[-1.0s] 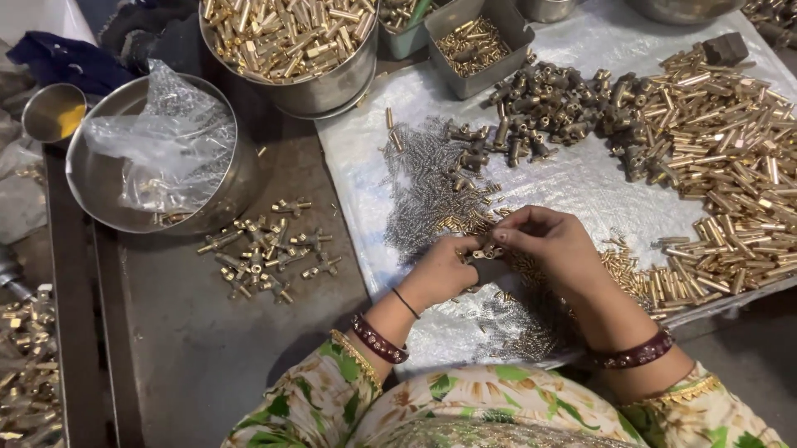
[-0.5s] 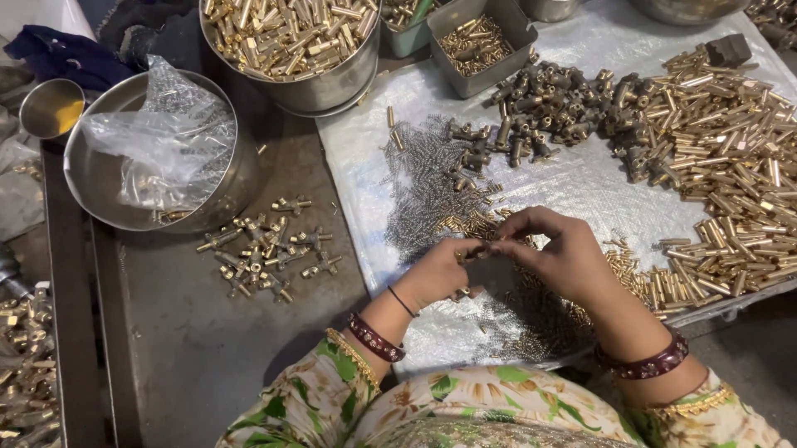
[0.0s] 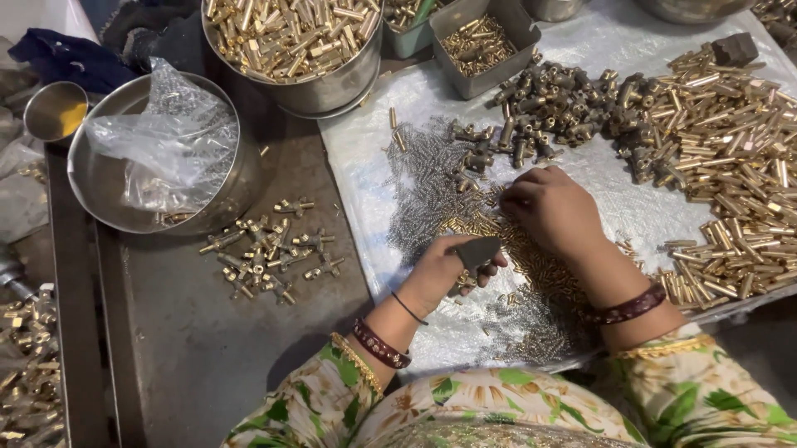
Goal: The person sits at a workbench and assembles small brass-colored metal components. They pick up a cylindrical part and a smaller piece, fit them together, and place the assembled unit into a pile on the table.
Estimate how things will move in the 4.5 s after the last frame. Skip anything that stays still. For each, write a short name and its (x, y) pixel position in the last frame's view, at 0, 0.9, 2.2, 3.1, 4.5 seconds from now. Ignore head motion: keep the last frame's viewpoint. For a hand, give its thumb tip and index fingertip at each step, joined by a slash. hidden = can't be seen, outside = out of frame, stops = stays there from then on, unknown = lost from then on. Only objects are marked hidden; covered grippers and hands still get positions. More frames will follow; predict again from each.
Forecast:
left hand: (485, 247)/(499, 262) (460, 228)/(471, 247) (476, 242)/(493, 228) (483, 251)/(496, 245) (483, 275)/(503, 254)
right hand: (505, 208)/(502, 194) (482, 252)/(480, 236) (495, 213)/(494, 174) (504, 230)/(506, 210) (501, 260)/(504, 250)

